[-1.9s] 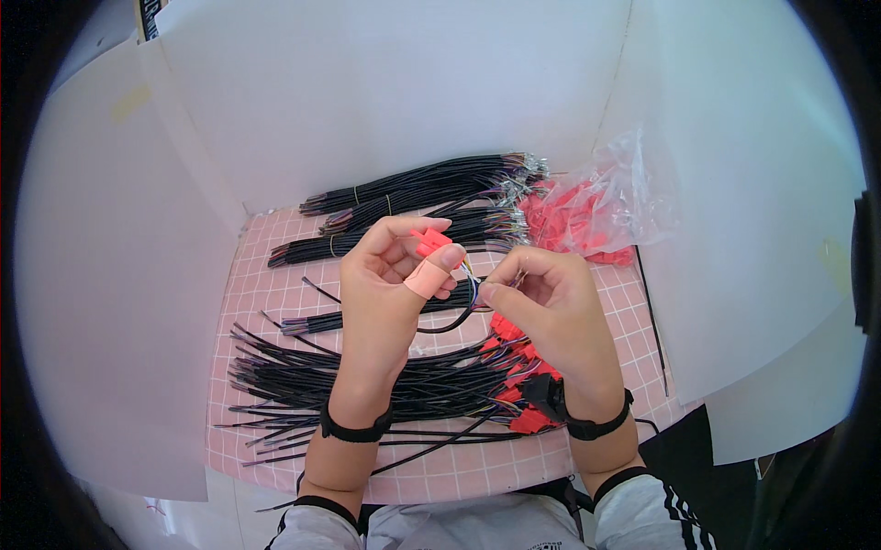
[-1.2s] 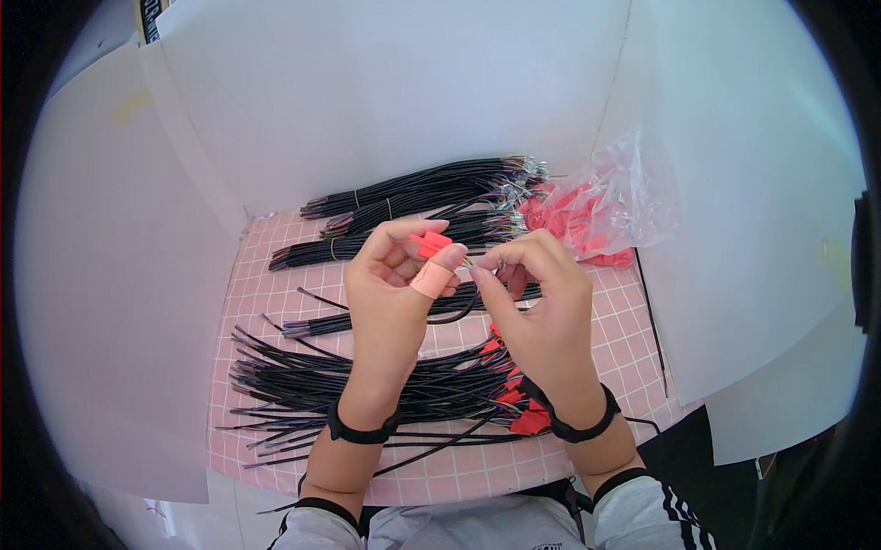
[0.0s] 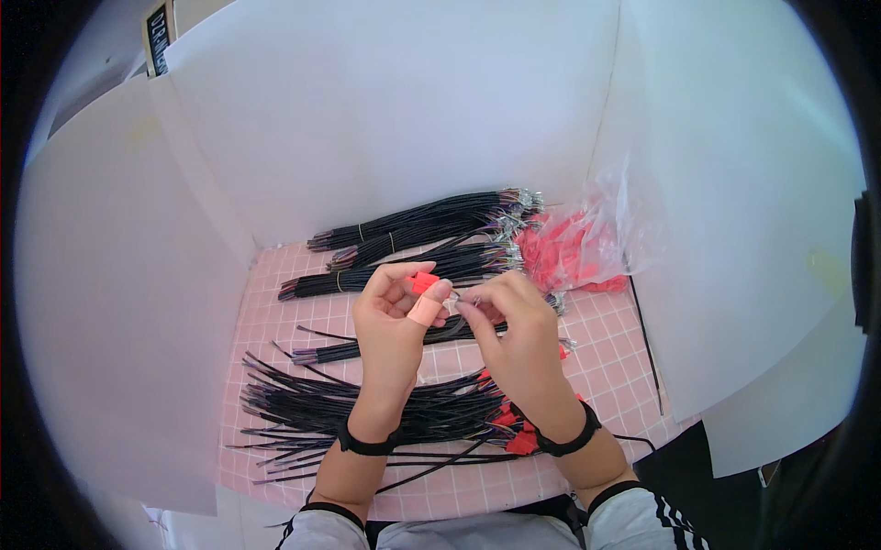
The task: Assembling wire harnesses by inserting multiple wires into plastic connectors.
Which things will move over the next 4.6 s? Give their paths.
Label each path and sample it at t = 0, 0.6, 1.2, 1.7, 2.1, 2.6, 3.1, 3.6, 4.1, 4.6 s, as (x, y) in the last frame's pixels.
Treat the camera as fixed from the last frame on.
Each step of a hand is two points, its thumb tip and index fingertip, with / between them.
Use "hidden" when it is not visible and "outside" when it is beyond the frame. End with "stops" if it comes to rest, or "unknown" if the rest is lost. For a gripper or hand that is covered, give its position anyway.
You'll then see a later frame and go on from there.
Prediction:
red plastic connector: (427, 286) (434, 288) stops
left hand: (447, 287)/(432, 267) (450, 292)/(439, 270) (460, 294)/(444, 280) (447, 292)/(448, 274) (454, 291)/(456, 272) (450, 292)/(449, 273) (448, 289)/(450, 269) (448, 288)/(450, 285) stops

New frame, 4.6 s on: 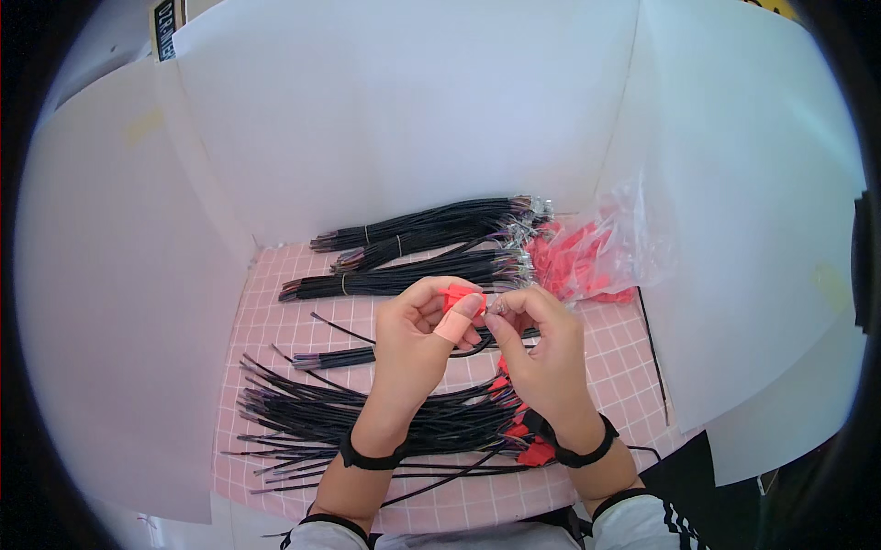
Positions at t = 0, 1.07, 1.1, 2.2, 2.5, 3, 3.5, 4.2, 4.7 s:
red plastic connector: (463, 298) (456, 306) (453, 303) (440, 285) (446, 290) (459, 296) (461, 296) (455, 294) (458, 301)
black multi-wire cable: (457, 355) (441, 363) (438, 362) (429, 363) (433, 369) (441, 368) (441, 368) (444, 360) (449, 355)
left hand: (473, 297)/(476, 291) (467, 314)/(470, 300) (464, 311)/(469, 296) (437, 277)/(445, 269) (442, 281)/(456, 275) (459, 289)/(468, 279) (466, 293)/(468, 278) (460, 290)/(464, 275) (464, 301)/(460, 280)
right hand: (492, 320)/(496, 311) (484, 325)/(486, 313) (484, 324)/(486, 312) (497, 314)/(512, 297) (499, 318)/(507, 307) (494, 325)/(502, 323) (493, 327)/(504, 321) (494, 327)/(499, 308) (498, 323)/(507, 315)

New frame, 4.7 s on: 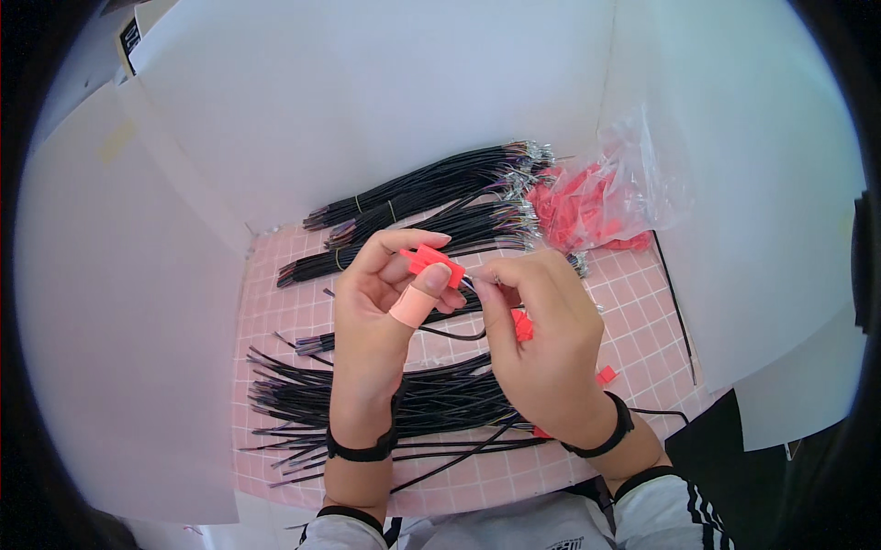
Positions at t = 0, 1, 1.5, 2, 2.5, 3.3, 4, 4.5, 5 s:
red plastic connector: (436, 265) (438, 264) (439, 263) (420, 254) (423, 253) (431, 252) (433, 250) (437, 256) (449, 263)
black multi-wire cable: (432, 330) (434, 328) (444, 324) (426, 337) (425, 323) (444, 315) (450, 306) (449, 308) (468, 309)
right hand: (488, 287)/(495, 277) (481, 285)/(490, 273) (488, 285)/(492, 279) (507, 254)/(517, 239) (480, 301)/(487, 290) (482, 282)/(486, 272) (490, 250)/(485, 243) (492, 256)/(495, 251) (501, 252)/(502, 243)

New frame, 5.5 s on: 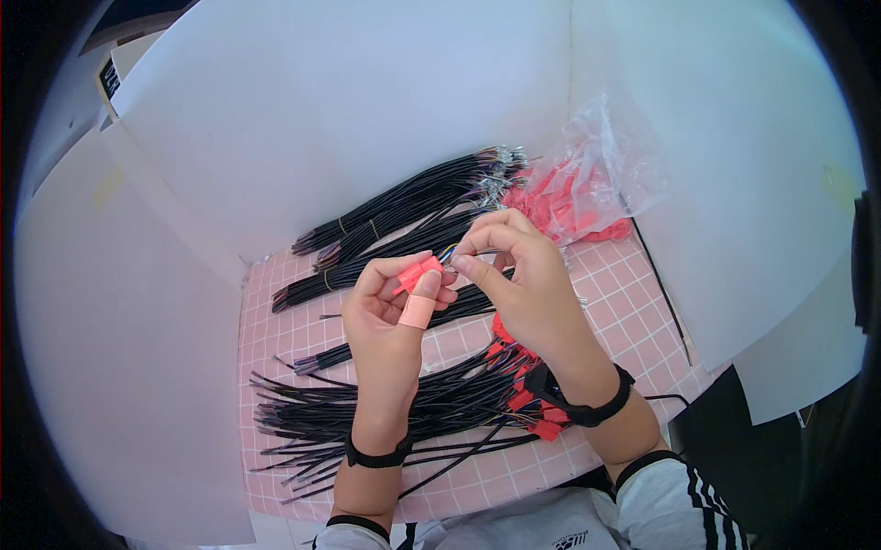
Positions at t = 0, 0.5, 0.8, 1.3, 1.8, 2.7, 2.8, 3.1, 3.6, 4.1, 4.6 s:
red plastic connector: (420, 274) (420, 272) (400, 271) (399, 281) (401, 282) (403, 286) (402, 286) (406, 286) stops
black multi-wire cable: (443, 315) (444, 316) (435, 317) (421, 327) (423, 328) (424, 330) (423, 330) (425, 329) (430, 326) stops
left hand: (431, 272)/(429, 255) (433, 274)/(427, 255) (386, 257)/(406, 265) (390, 259)/(398, 257) (398, 267)/(404, 262) (402, 270)/(407, 263) (402, 271)/(406, 263) (408, 271)/(409, 265) (412, 272)/(412, 263) (403, 268)/(411, 260) (414, 271)/(412, 258)
right hand: (465, 263)/(465, 259) (459, 261)/(464, 256) (448, 272)/(453, 261) (439, 281)/(446, 272) (440, 284)/(443, 276) (448, 291)/(452, 282) (447, 291)/(451, 281) (449, 288)/(452, 275) (453, 281)/(458, 272) stops

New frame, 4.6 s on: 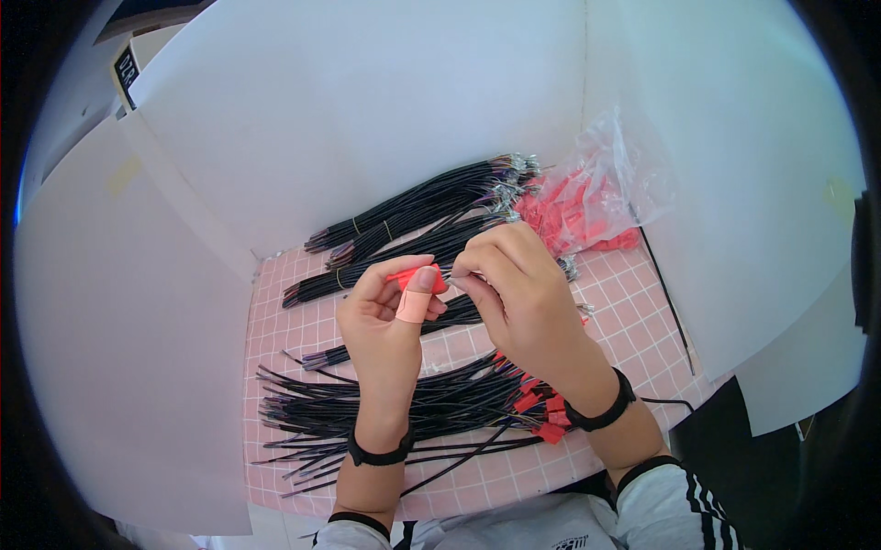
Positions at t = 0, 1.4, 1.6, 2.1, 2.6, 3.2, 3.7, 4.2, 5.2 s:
red plastic connector: (424, 279) (425, 279) (425, 280) (400, 282) (405, 279) (418, 279) (419, 286) (420, 285) (564, 351)
black multi-wire cable: (450, 322) (450, 321) (451, 320) (433, 326) (419, 332) (428, 328) (427, 329) (427, 332) (410, 313)
left hand: (430, 270)/(428, 258) (435, 273)/(432, 258) (434, 273)/(430, 257) (407, 276)/(406, 254) (410, 286)/(408, 244) (424, 279)/(423, 238) (424, 280)/(424, 264) (423, 279)/(427, 264) (557, 367)/(587, 336)
right hand: (468, 278)/(473, 271) (472, 282)/(479, 275) (470, 283)/(478, 277) (465, 296)/(467, 282) (458, 317)/(466, 301) (469, 302)/(478, 291) (463, 291)/(464, 279) (467, 296)/(473, 285) outside

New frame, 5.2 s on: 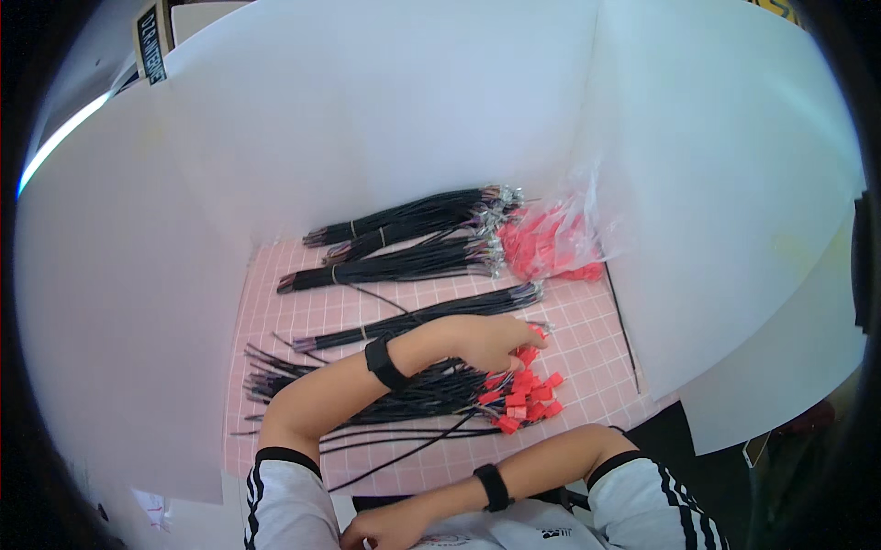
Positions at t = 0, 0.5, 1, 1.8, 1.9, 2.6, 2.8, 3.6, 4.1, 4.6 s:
red plastic connector: (524, 355) (538, 360) (504, 375) hidden hidden hidden hidden hidden hidden hidden
black multi-wire cable: (401, 308) (428, 324) (387, 359) (368, 379) (369, 377) hidden hidden hidden hidden hidden
black multi-wire cable: hidden (435, 317) (435, 317) (435, 317) (435, 317) (435, 317) (436, 321) (515, 283) (484, 266) (443, 363)
left hand: (518, 367)/(545, 345) (533, 372)/(544, 358) (511, 379)/(508, 387) (492, 389)/(494, 392) (488, 389)/(491, 394) (385, 400)/(376, 400) (407, 384)/(400, 375) (387, 334)/(382, 310) (393, 298)/(409, 271) (442, 387)/(443, 367)
right hand: outside outside/(338, 549) outside (457, 401)/(438, 364) (469, 385)/(450, 347) (533, 337)/(525, 334) (523, 317)/(524, 312) (611, 280)/(606, 279) (571, 262)/(563, 259) (494, 344)/(484, 339)

